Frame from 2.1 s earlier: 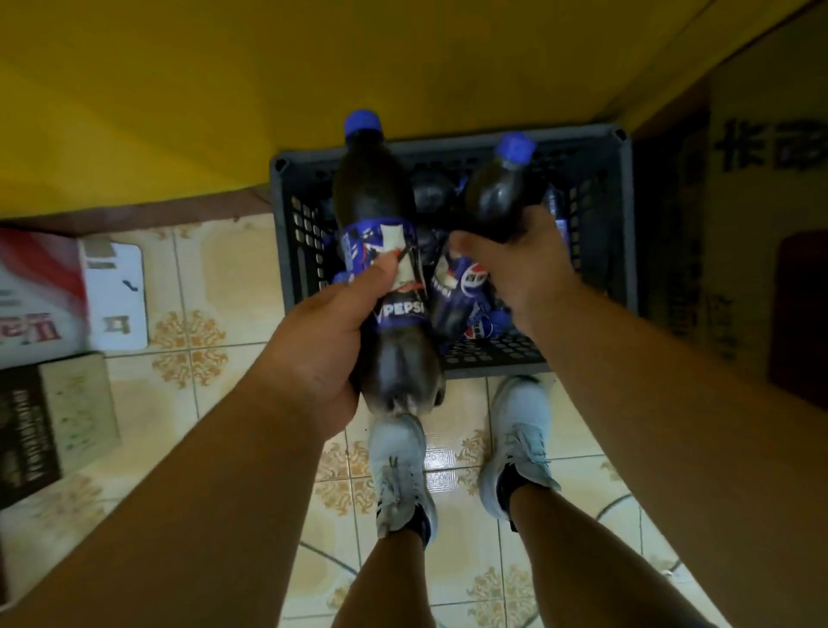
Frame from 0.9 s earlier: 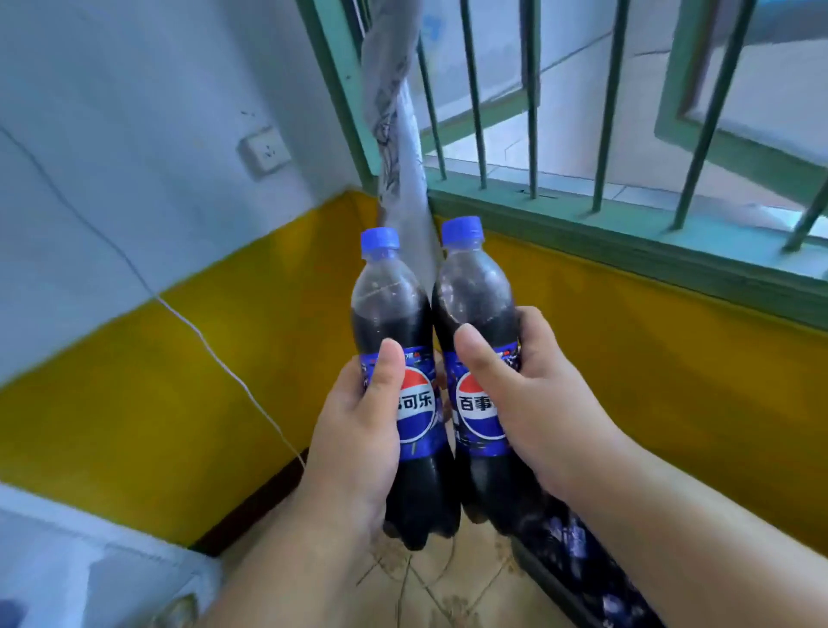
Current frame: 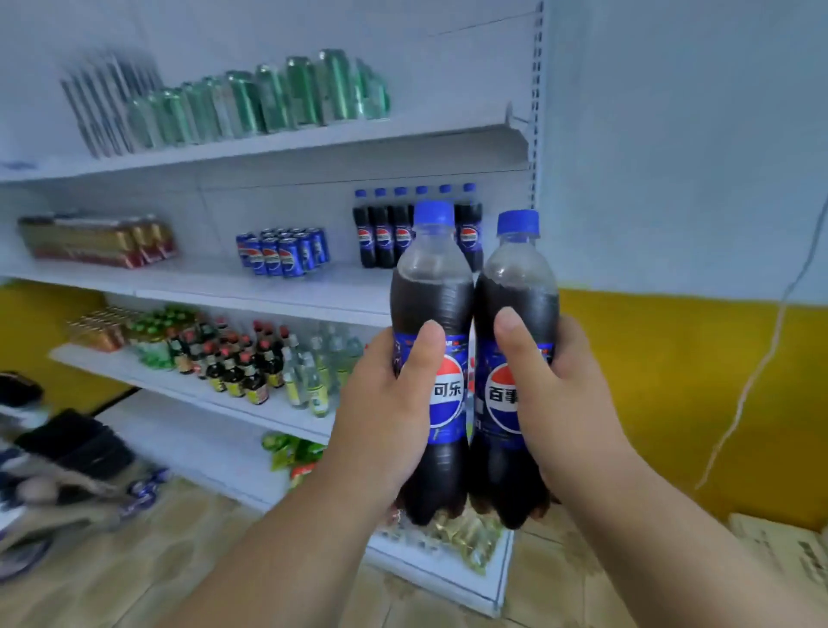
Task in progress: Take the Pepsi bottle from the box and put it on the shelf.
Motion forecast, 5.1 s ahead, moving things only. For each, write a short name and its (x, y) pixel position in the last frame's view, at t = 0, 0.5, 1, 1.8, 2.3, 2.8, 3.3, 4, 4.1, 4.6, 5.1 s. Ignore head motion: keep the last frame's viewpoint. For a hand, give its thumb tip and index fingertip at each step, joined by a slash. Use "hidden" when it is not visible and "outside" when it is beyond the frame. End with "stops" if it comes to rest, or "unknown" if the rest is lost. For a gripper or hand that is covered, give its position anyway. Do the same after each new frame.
Pepsi bottle with blue cap: (432, 366) (372, 308) (364, 255) (345, 242) (351, 229) (365, 235) (366, 234) (363, 233) (363, 233) (363, 233) hidden
Pepsi bottle with blue cap: (514, 372) (421, 300) (401, 252) (369, 243) (379, 235) (389, 237) (388, 236) (384, 233) (384, 233) (384, 233) hidden
left hand: (448, 322)/(456, 332) (381, 279)/(383, 286) (366, 234)/(368, 244) (343, 227)/(353, 234) (346, 215)/(359, 222) (369, 249)/(365, 240) (370, 249)/(364, 236) (362, 246)/(351, 227) (363, 243)/(356, 227) (439, 245)/(440, 225) (730, 434)/(761, 391)
right hand: (503, 307)/(505, 321) (408, 263)/(421, 279) (387, 237)/(399, 240) (358, 235)/(370, 233) (370, 232)/(379, 223) (374, 249)/(394, 238) (374, 249)/(391, 238) (366, 243)/(394, 220) (370, 241)/(394, 218) (452, 248)/(487, 223) (754, 459)/outside

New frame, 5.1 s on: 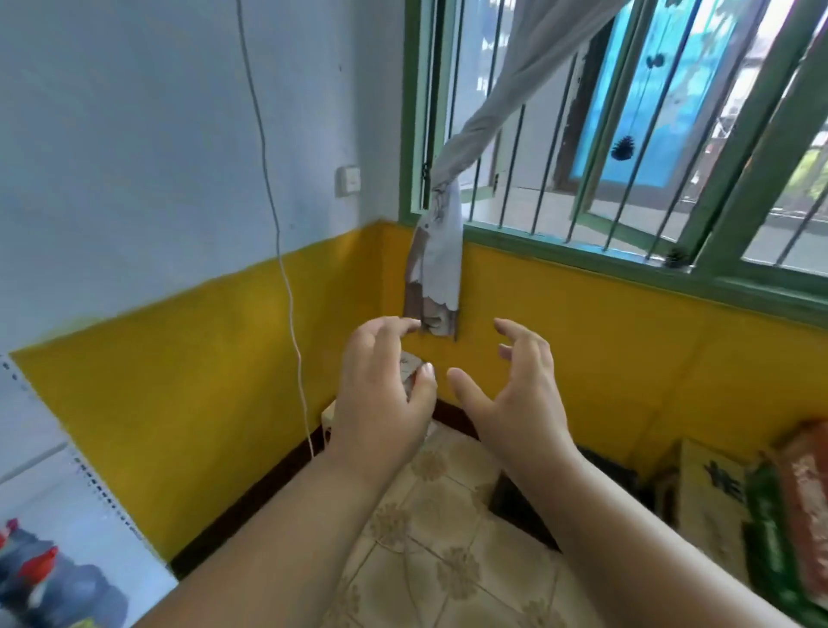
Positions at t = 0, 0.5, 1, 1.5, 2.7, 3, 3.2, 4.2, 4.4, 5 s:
Pepsi bottle with blue cap: hidden hidden hidden hidden (533, 471) (545, 460) (553, 453) (524, 435) (523, 433) (554, 372)
Pepsi bottle with blue cap: hidden hidden hidden hidden (550, 448) (550, 448) (550, 448) (545, 449) (546, 442) (579, 410)
left hand: (428, 363)/(420, 322) (530, 361)/(532, 333) (563, 334)/(569, 324) (597, 344)/(599, 338) (527, 454)/(531, 461) (533, 460)/(532, 445) (548, 462)/(546, 443) (534, 436)/(522, 440) (533, 434)/(521, 437) (568, 370)/(556, 380)
right hand: (449, 367)/(497, 314) (566, 367)/(600, 337) (587, 350)/(617, 335) (621, 352)/(638, 345) (528, 478)/(541, 480) (546, 452)/(546, 462) (555, 438)/(548, 450) (552, 440)/(551, 451) (548, 436)/(555, 446) (600, 392)/(574, 392)

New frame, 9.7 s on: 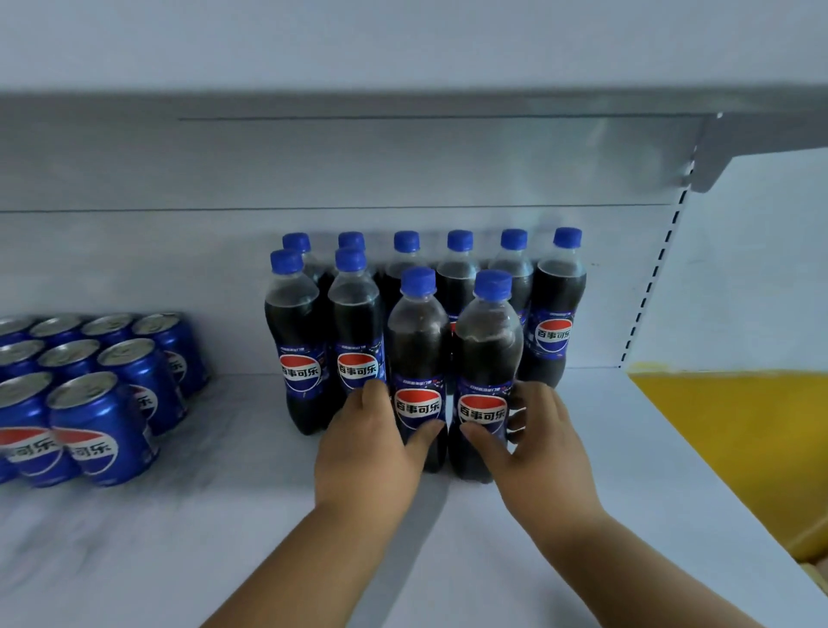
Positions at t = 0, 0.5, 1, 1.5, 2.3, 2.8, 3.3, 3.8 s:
Pepsi bottle with blue cap: (418, 373) (413, 343) (413, 338) (429, 346) hidden hidden hidden hidden
Pepsi bottle with blue cap: (485, 377) (469, 346) (467, 338) (487, 339) hidden hidden hidden hidden
left hand: (442, 416)/(393, 398) (430, 380)/(390, 374) (429, 379)/(397, 381) (558, 406)/(525, 373) unknown
right hand: (466, 428)/(497, 399) (454, 391)/(483, 368) (454, 381)/(484, 361) (556, 417)/(596, 366) unknown

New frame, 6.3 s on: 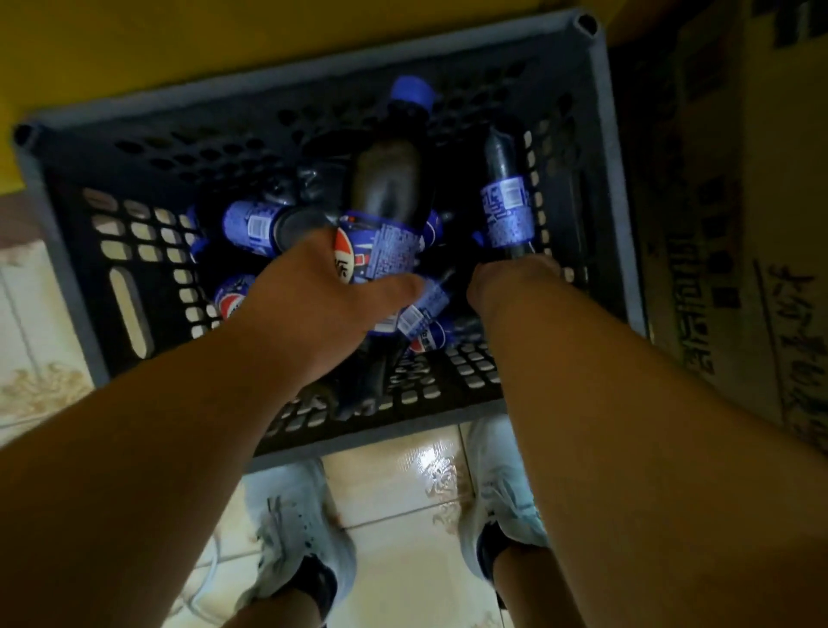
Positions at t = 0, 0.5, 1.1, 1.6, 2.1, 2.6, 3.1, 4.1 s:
Pepsi bottle with blue cap: (378, 253) (235, 222) hidden hidden hidden hidden hidden hidden
left hand: (418, 276)/(379, 270) (335, 248)/(293, 255) unknown

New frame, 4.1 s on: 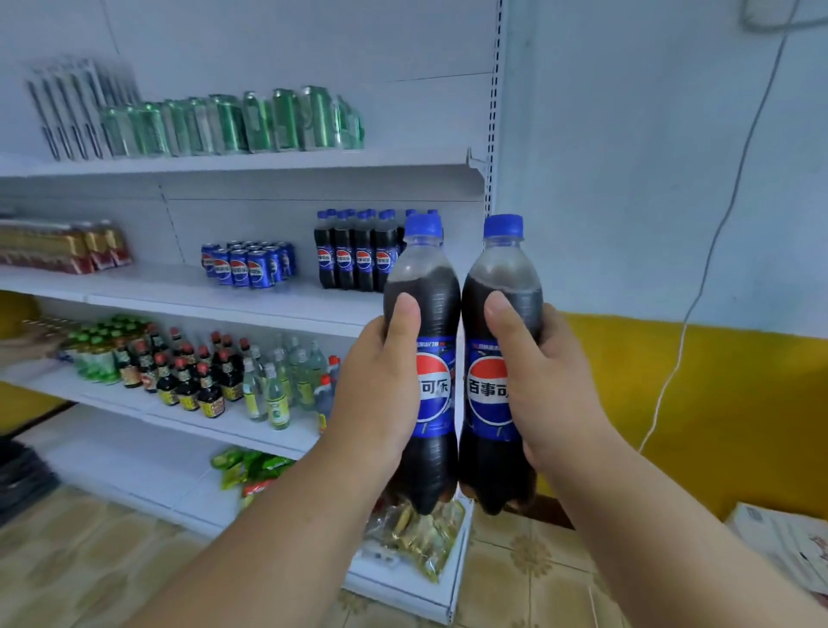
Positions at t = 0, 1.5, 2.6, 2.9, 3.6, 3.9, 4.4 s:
Pepsi bottle with blue cap: (422, 366) (373, 261) (383, 253) (388, 259) (403, 259) (406, 257) (411, 255)
Pepsi bottle with blue cap: (499, 366) (400, 263) (410, 258) (413, 261) (424, 261) (428, 259) (432, 256)
left hand: (410, 294)/(440, 317) (370, 245)/(382, 247) (377, 241)/(386, 242) (385, 248)/(393, 247) (401, 277)/(390, 272) (405, 275)/(394, 270) (406, 275)/(400, 272)
right hand: (488, 301)/(483, 307) (394, 250)/(405, 252) (406, 249)/(416, 253) (403, 255)/(417, 256) (413, 275)/(428, 272) (417, 272)/(432, 270) (423, 269)/(436, 266)

